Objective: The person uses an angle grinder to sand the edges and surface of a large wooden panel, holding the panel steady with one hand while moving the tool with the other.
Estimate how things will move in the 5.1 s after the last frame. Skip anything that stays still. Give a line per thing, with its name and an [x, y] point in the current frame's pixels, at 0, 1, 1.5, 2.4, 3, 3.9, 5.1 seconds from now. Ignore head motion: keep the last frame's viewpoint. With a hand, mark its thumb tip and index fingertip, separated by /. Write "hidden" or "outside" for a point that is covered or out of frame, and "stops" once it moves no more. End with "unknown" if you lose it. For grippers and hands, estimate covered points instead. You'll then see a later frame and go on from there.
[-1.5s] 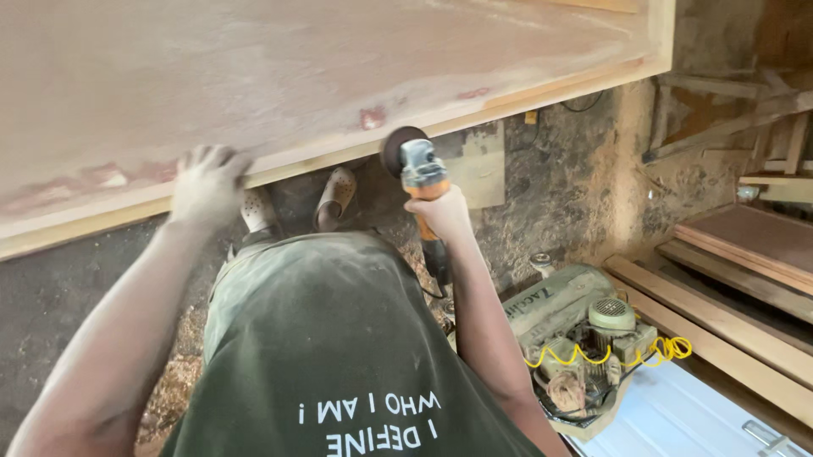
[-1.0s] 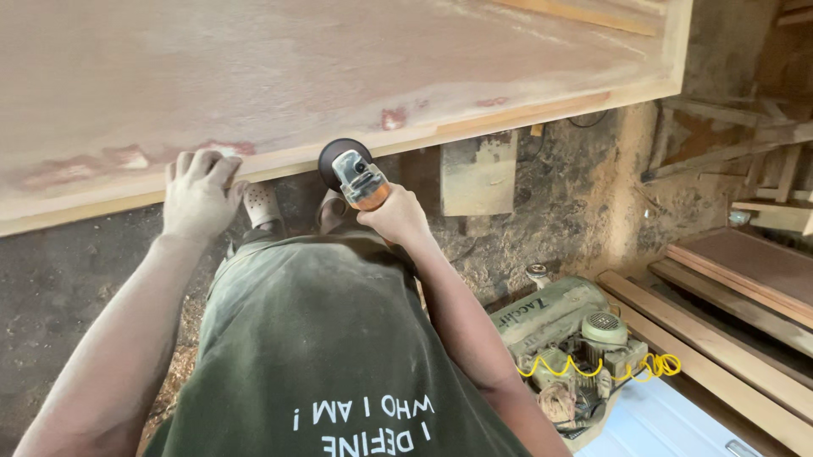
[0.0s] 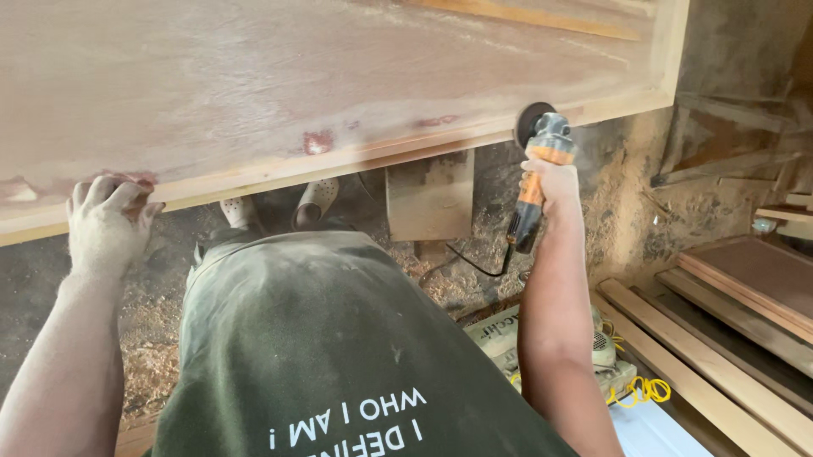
orange and grey angle grinder: [544, 160] [352, 181] [514, 166] [525, 150] [543, 151] [293, 194] [259, 199]
thin pale wooden strip: [273, 169] [241, 169] [275, 163] [252, 166] [247, 163] [162, 171] [137, 162]
left hand: [159, 205]/[143, 197] [175, 197]/[165, 185] [137, 202]/[128, 190] [94, 199]/[96, 192] [106, 196]/[96, 192] [72, 203]/[63, 170] [69, 183]/[71, 152]
right hand: [522, 165]/[528, 155] [345, 207]/[360, 196] [494, 180]/[499, 169] [505, 161]/[511, 150] [520, 159]/[525, 147] [277, 220]/[291, 202] [243, 228]/[260, 212]

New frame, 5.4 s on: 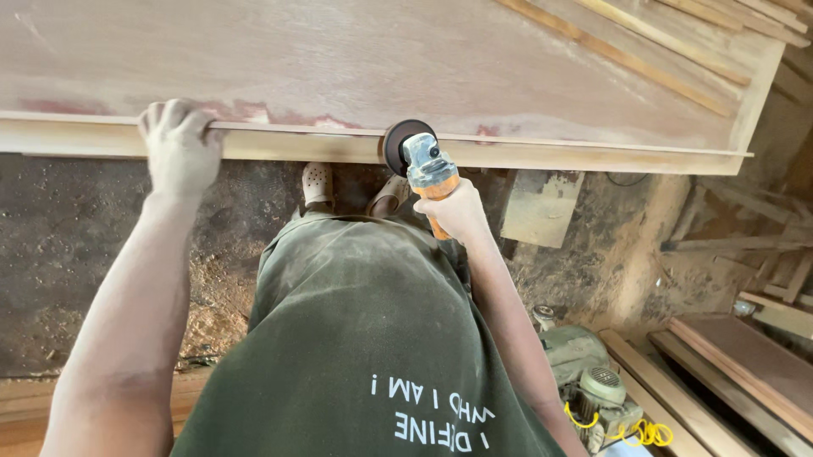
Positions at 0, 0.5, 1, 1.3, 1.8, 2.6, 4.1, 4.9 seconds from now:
orange and grey angle grinder: [433, 182] [426, 179] [376, 172] [392, 176] [510, 182] [644, 181] [627, 180] [615, 229]
thin pale wooden strip: [324, 131] [309, 134] [313, 132] [326, 131] [383, 139] [402, 144] [403, 141] [460, 153]
left hand: [227, 129]/[218, 120] [238, 139]/[237, 115] [267, 135]/[265, 128] [270, 129]/[267, 127] [268, 144]/[268, 140] [262, 153]/[258, 150] [247, 145]/[244, 136] [520, 158]/[525, 151]
right hand: [419, 206]/[429, 192] [410, 203]/[420, 190] [364, 201]/[380, 186] [379, 201]/[396, 190] [492, 199]/[497, 192] [621, 186]/[622, 179] [608, 189]/[610, 183] [597, 230]/[600, 219]

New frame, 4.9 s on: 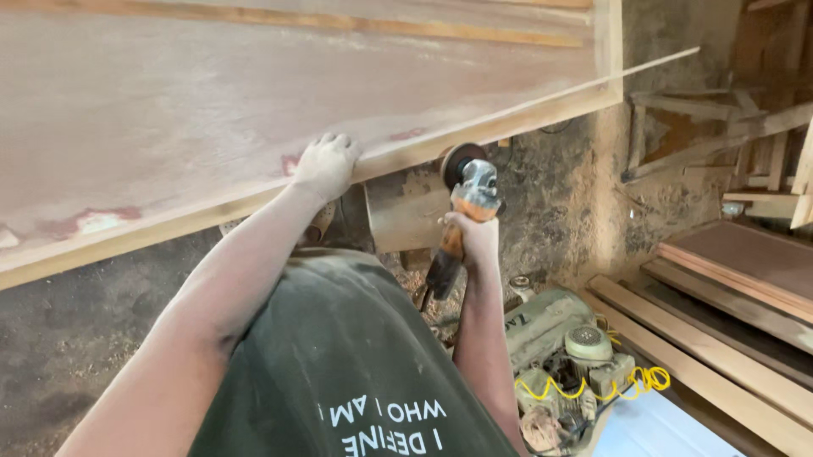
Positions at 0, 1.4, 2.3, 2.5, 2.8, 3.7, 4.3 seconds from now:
orange and grey angle grinder: [470, 209] [381, 194] [520, 153] [450, 163] [363, 198] [415, 193] [496, 155]
thin pale wooden strip: [273, 184] [220, 193] [213, 194] [214, 194] [216, 202] [230, 194] [228, 194]
left hand: [344, 167]/[351, 156] [182, 209]/[183, 199] [161, 211]/[161, 201] [162, 214]/[162, 202] [108, 241]/[102, 229] [203, 205]/[203, 195] [197, 210]/[196, 200]
right hand: [450, 217]/[454, 203] [369, 216]/[384, 205] [498, 162]/[502, 152] [431, 182]/[438, 170] [358, 227]/[363, 215] [401, 215]/[411, 204] [473, 171]/[478, 162]

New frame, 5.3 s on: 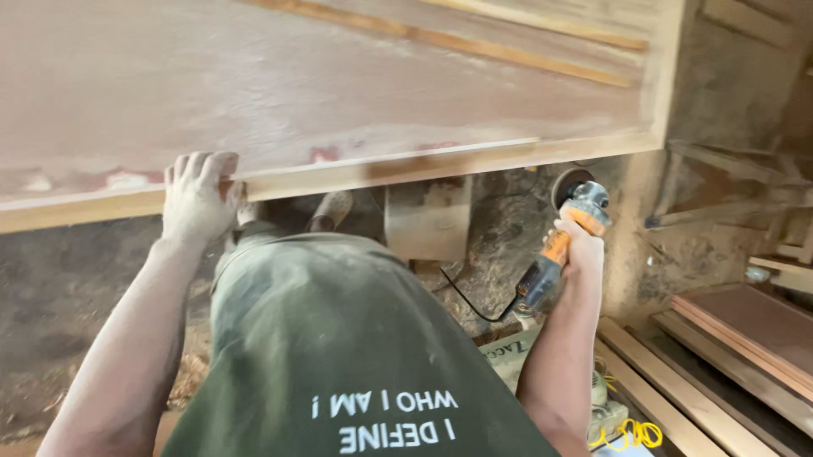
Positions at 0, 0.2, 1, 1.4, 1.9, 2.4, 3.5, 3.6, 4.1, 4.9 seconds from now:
orange and grey angle grinder: [573, 226] [545, 227] [391, 216] [362, 210] [308, 197] [305, 187] [515, 159] [535, 157] [549, 185] [357, 191]
thin pale wooden strip: [248, 175] [213, 171] [227, 163] [192, 168] [201, 162] [217, 155] [306, 152] [308, 150] [299, 153] [254, 160]
left hand: [234, 188]/[225, 159] [126, 202]/[117, 174] [219, 170]/[217, 162] [71, 197]/[76, 168] [187, 170]/[184, 163] [193, 165]/[188, 159] [183, 178]/[175, 173] [178, 178]/[171, 171] [283, 174]/[273, 146] [214, 169]/[217, 159]
right hand: [555, 224]/[560, 215] [527, 234]/[531, 223] [369, 235]/[376, 221] [342, 233]/[349, 219] [293, 226]/[307, 214] [293, 215]/[313, 203] [496, 176]/[501, 165] [517, 170]/[522, 161] [528, 193]/[533, 181] [352, 221]/[366, 211]

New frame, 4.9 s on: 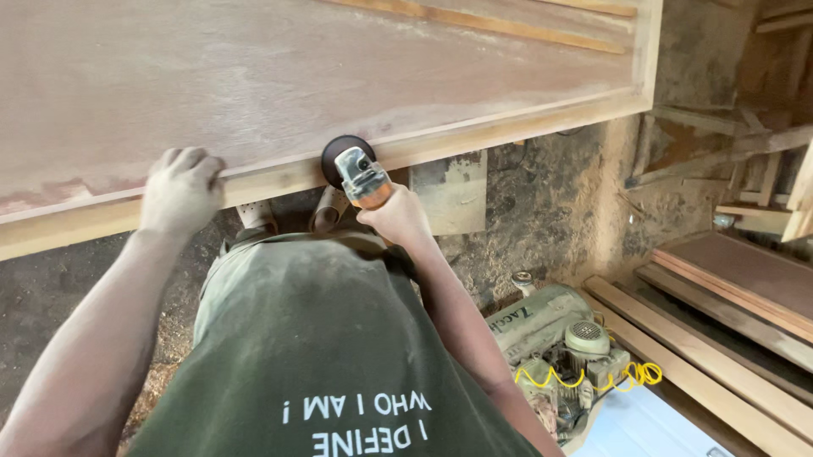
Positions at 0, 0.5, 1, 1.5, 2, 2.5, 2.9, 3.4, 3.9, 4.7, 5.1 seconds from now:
orange and grey angle grinder: [367, 188] [469, 159] [571, 141] [516, 152] [431, 164] [383, 169] [382, 159] [493, 140] [546, 153] [498, 194] [450, 216]
thin pale wooden strip: [260, 165] [286, 159] [290, 166] [280, 167] [262, 155] [235, 133] [272, 137] [269, 144] [183, 164] outside hidden
left hand: [222, 178]/[223, 167] [197, 186]/[198, 172] [181, 199]/[167, 189] [180, 192]/[178, 185] [166, 184]/[168, 166] [216, 159]/[202, 127] [256, 144]/[258, 142] [241, 153]/[243, 150] [263, 159]/[261, 142] outside outside
right hand: [365, 218]/[377, 206] [453, 180]/[458, 172] [552, 150]/[555, 142] [499, 171]/[505, 161] [419, 188]/[427, 181] [376, 200]/[386, 188] [376, 188]/[386, 177] [476, 158]/[480, 150] [528, 158]/[533, 148] [477, 208]/[478, 185] [431, 221]/[437, 199]

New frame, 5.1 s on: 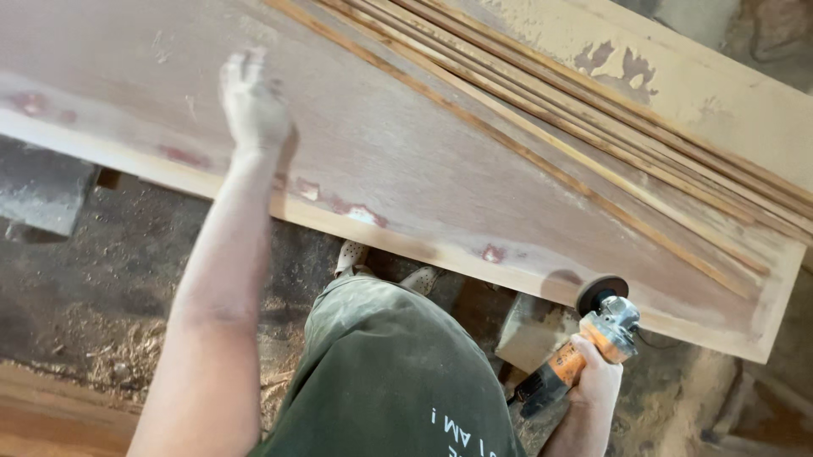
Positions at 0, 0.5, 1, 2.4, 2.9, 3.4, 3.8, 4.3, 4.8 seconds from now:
orange and grey angle grinder: [597, 341] [558, 363] [567, 368] [549, 352] [480, 286] [557, 299] [643, 318] [614, 310] [536, 288]
thin orange-brown wooden strip: [457, 112] [419, 97] [405, 193] [429, 239] [397, 228] [418, 237] [424, 242] [416, 240] [402, 234]
left hand: [267, 90]/[262, 55] [379, 95]/[396, 63] [409, 183]/[411, 179] [439, 254]/[443, 242] [383, 234]/[382, 221] [380, 240]/[378, 234] [375, 243]/[373, 236] [388, 242]/[385, 236] [393, 236]/[391, 226]
right hand: [578, 337]/[588, 322] [535, 362]/[546, 352] [544, 366]/[552, 356] [528, 353]/[535, 344] [468, 306]/[476, 297] [537, 311]/[543, 305] [623, 320]/[626, 314] [594, 315]/[598, 307] [515, 296]/[520, 293]

